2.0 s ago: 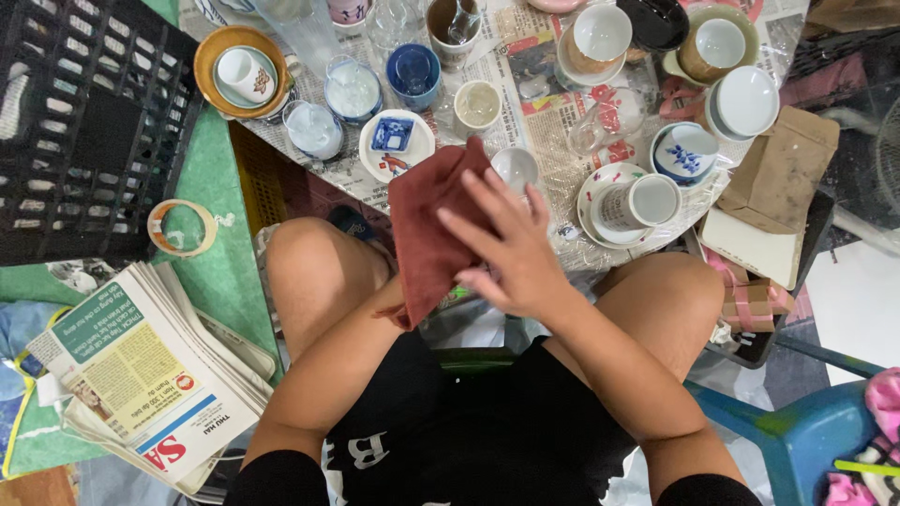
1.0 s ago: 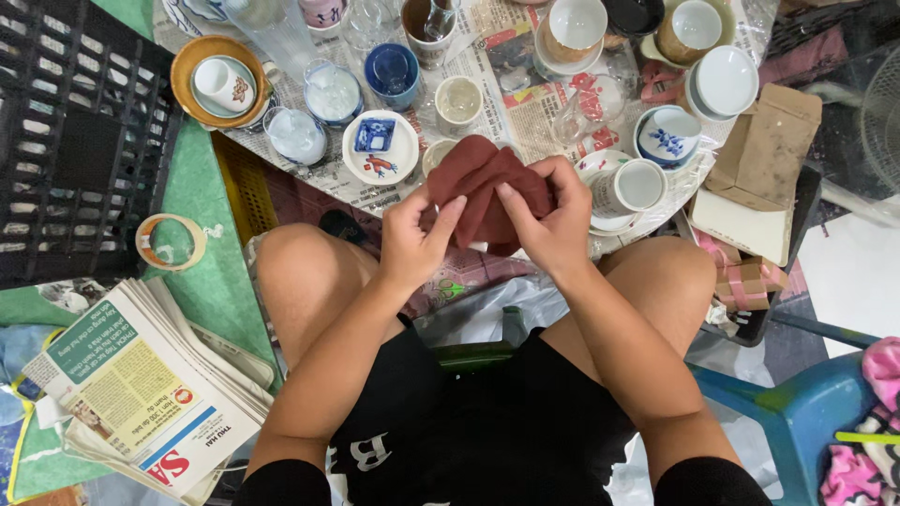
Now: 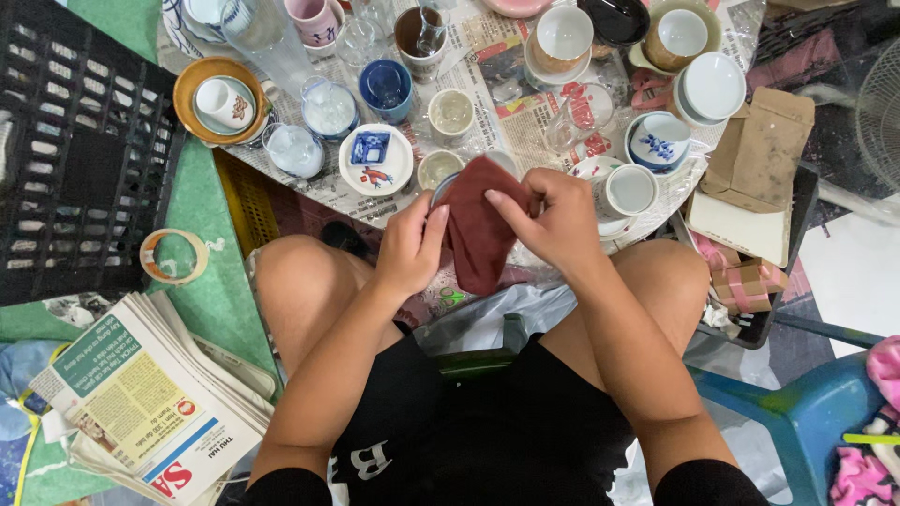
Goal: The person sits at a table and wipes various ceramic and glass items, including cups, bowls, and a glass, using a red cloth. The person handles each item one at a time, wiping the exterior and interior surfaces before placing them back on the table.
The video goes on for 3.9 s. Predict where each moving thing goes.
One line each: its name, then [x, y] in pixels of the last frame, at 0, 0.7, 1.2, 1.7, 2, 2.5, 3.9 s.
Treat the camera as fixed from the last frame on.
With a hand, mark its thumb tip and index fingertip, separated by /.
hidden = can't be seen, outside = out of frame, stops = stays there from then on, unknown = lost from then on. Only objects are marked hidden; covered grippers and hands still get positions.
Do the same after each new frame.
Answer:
red cloth: [481, 218] [484, 290] [475, 207] [457, 203] [471, 223] [487, 187] [455, 196]
left hand: [444, 208]/[443, 204] [456, 220]/[446, 242] [433, 205]/[444, 223] [402, 199]/[431, 183] [409, 206]/[444, 195] [448, 226]/[420, 194] [440, 217]/[452, 191]
right hand: [494, 196]/[530, 209] [530, 165]/[525, 158] [504, 192]/[495, 163] [483, 202]/[491, 185] [480, 252]/[483, 175] [499, 204]/[506, 186] [472, 243]/[477, 181]

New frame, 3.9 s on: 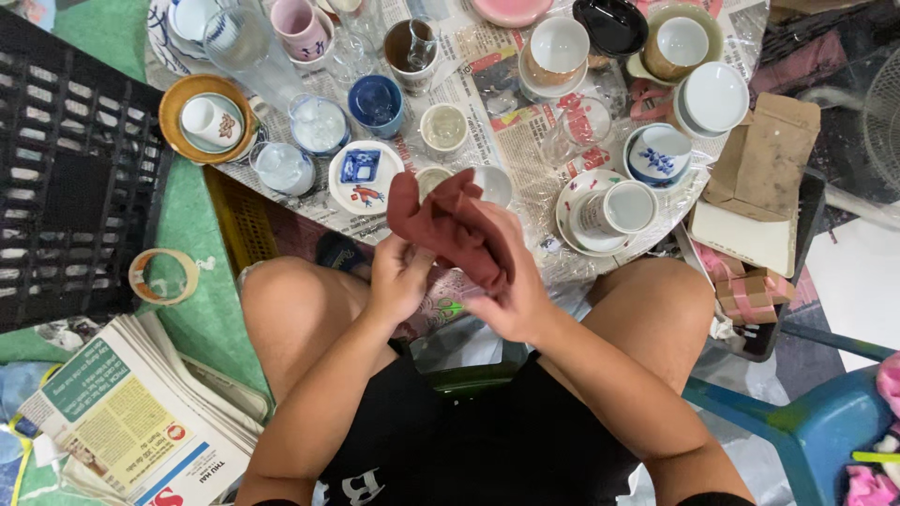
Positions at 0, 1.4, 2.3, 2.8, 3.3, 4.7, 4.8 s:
red cloth: [450, 225] [462, 234] [477, 242] [465, 241] [481, 225] [502, 205] [518, 185]
left hand: [436, 242]/[448, 214] [433, 228]/[434, 209] [459, 253]/[442, 252] [449, 239]/[436, 225] [483, 252]/[457, 250] [481, 258]/[478, 269] [480, 251]/[483, 265]
right hand: [468, 273]/[472, 211] [488, 217]/[486, 207] [503, 229]/[501, 217] [491, 243]/[483, 209] [502, 218]/[503, 191] [533, 204]/[523, 185] [553, 191]/[542, 176]

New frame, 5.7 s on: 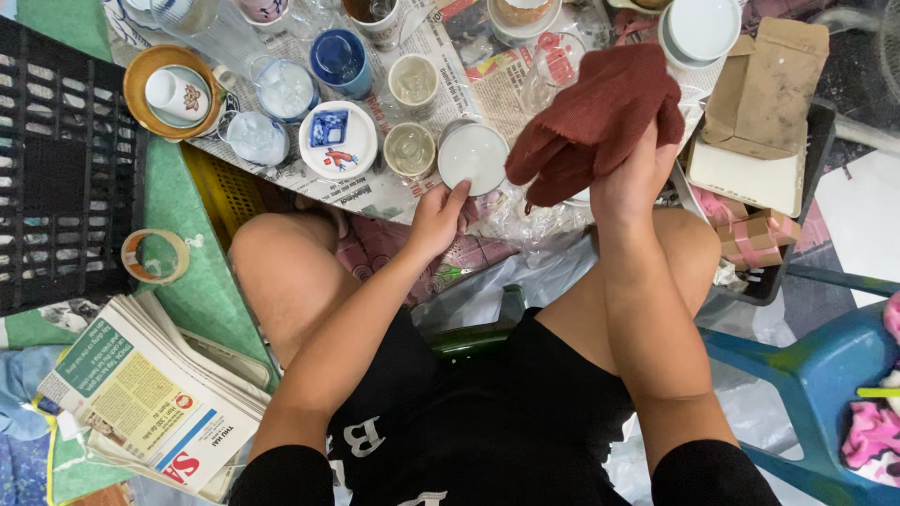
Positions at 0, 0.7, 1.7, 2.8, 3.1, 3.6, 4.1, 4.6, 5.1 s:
red cloth: [598, 119] [545, 148] [520, 214] [413, 212] [442, 214] [473, 235] [546, 157] [482, 170] [527, 206]
white saucer with blue rim: [472, 159] [477, 137] stops
tan cup with white interior: [522, 8] [522, 8] outside [442, 165] [414, 210] [425, 208] [405, 187] [436, 204] [441, 204]
left hand: [465, 183]/[470, 204] [481, 194]/[471, 231] [567, 20]/outside [374, 182]/[420, 154] [393, 184]/[423, 168] [447, 226]/[430, 169] [375, 194]/[409, 144] [423, 194]/[446, 156] [423, 193]/[455, 165]
right hand: [646, 110]/[646, 83] [579, 149]/[593, 123] [562, 209]/[552, 181] [451, 192]/[434, 182] [429, 242]/[418, 219] [444, 240]/[437, 185] [517, 151]/[532, 105] [506, 166]/[533, 172] [585, 125]/[573, 158]

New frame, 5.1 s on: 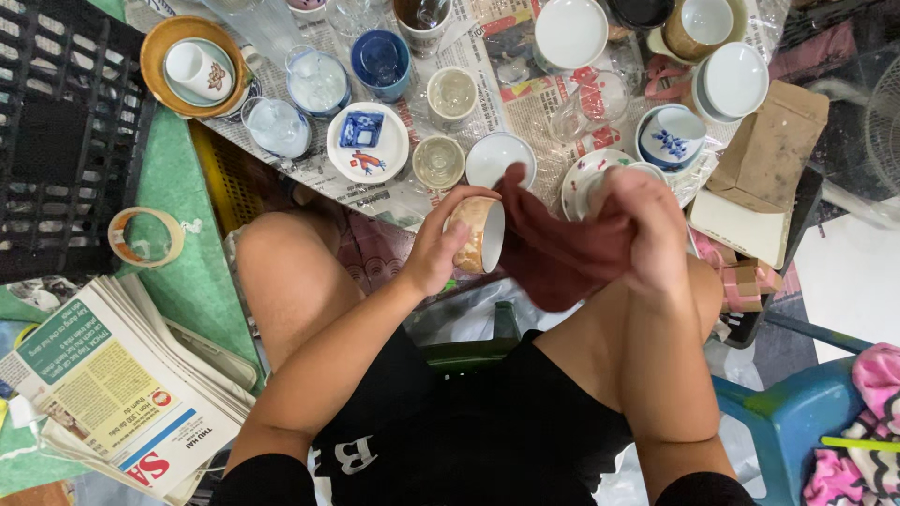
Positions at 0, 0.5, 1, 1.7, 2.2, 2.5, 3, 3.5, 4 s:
red cloth: [560, 246] [511, 260] [471, 266] [515, 265] [526, 246] [496, 252] [510, 253] [522, 232] [502, 260]
tan cup with white interior: [475, 235] [472, 229] [468, 223] [483, 255] [491, 228] [487, 217] [490, 225] [491, 220] [484, 222]
left hand: [465, 224]/[491, 198] [515, 263]/[531, 233] [464, 238]/[496, 207] [497, 302]/[491, 211] [484, 272]/[485, 182] [473, 226]/[483, 199] [487, 281]/[488, 185] [499, 271]/[494, 174] [469, 246]/[482, 202]
right hand: [626, 178]/[610, 206] [571, 326]/[533, 298] [497, 269]/[487, 246] [497, 258]/[486, 230] [510, 232]/[499, 203] [488, 269]/[488, 247] [503, 250]/[505, 237] [512, 210]/[496, 198] [488, 263]/[492, 244]

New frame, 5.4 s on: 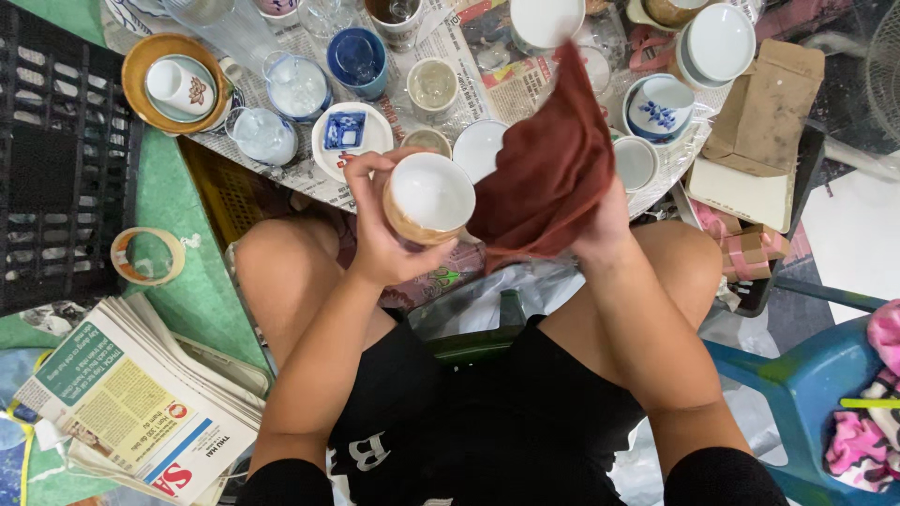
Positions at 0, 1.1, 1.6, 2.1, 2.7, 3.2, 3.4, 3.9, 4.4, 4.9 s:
red cloth: [548, 169] [427, 212] [413, 198] [629, 215] [655, 170] [629, 175] [629, 176] [554, 275] [561, 236] [548, 234]
tan cup with white interior: [429, 200] hidden hidden [475, 163] [488, 153] [486, 152] [491, 152] stops
plain white saucer: [547, 17] [547, 17] [547, 17] [547, 17] [547, 17] [547, 17] [547, 17] [547, 17] [545, 34] outside
left hand: [455, 244]/[391, 162] [437, 213]/[444, 174] [400, 194]/[435, 165] [498, 195]/[471, 129] [499, 188]/[487, 115] [494, 187]/[486, 114] [507, 188]/[494, 109] [517, 27]/[514, 15] [514, 27]/[504, 39] outside
right hand: [594, 136]/[542, 126] [430, 250]/[439, 185] [447, 258]/[427, 210] [715, 135]/[678, 132] [743, 126]/[704, 114] [728, 124]/[700, 108] [724, 129]/[693, 114] [569, 203]/[535, 238] [573, 182]/[530, 221] [595, 180]/[568, 157]

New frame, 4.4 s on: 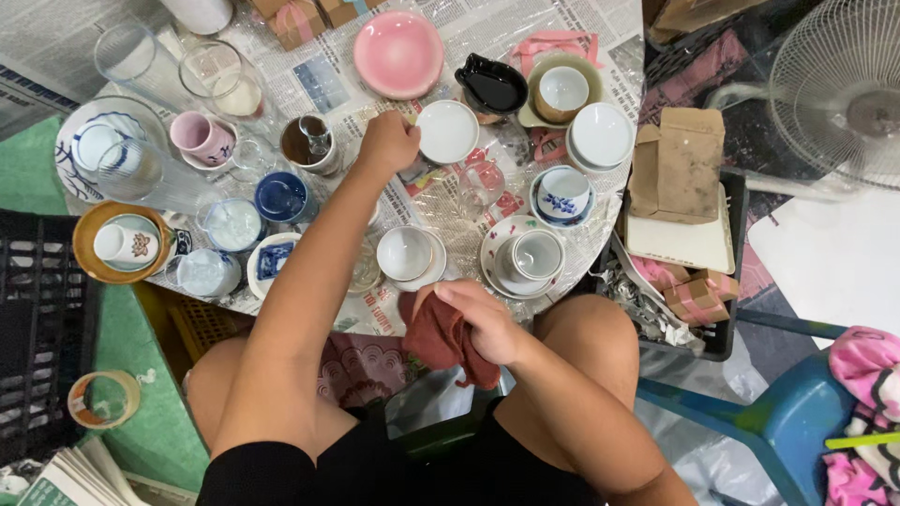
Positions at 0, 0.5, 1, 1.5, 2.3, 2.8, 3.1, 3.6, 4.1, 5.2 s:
red cloth: [444, 337] [457, 322] [447, 293] [407, 332] [346, 350] [346, 354] [355, 344] [343, 328] [354, 294] [354, 321]
plain white saucer: [446, 131] [397, 120] [352, 290] [383, 337] hidden hidden hidden hidden hidden hidden
left hand: [416, 129]/[411, 139] [360, 123]/[355, 124] [304, 291]/[322, 283] [332, 318]/[367, 288] [328, 338]/[352, 303] [314, 333]/[369, 299] [327, 339]/[357, 306] [316, 334]/[344, 307] [248, 317]/[269, 290] [340, 352]/[321, 335]
right hand: [445, 286]/[418, 324] [490, 267]/[464, 248] [474, 235]/[444, 246] [426, 392]/[379, 347] [360, 423]/[348, 372] [392, 372]/[365, 364] [391, 378]/[355, 369] [368, 330]/[366, 293] [436, 258]/[414, 241] [373, 346]/[374, 309]

